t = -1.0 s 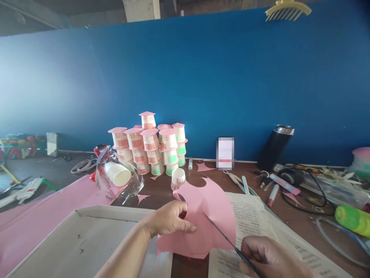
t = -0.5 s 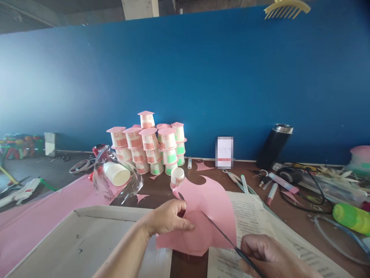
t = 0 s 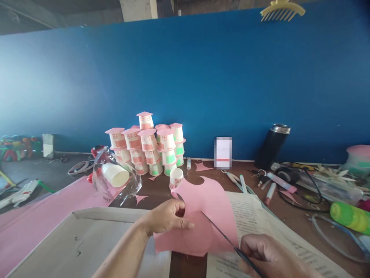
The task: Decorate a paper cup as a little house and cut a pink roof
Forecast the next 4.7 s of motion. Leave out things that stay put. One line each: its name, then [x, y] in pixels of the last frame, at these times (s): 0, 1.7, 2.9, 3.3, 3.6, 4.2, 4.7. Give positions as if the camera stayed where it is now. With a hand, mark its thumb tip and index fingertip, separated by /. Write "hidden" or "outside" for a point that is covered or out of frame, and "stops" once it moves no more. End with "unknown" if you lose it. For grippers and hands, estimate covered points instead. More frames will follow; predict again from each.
pink paper sheet: [203, 217] [208, 198] stops
left hand: [195, 226]/[185, 222] [200, 201]/[203, 201] [199, 199]/[202, 195] [199, 199]/[202, 201] [198, 200]/[202, 205] [194, 201]/[195, 207] [197, 200]/[203, 202]

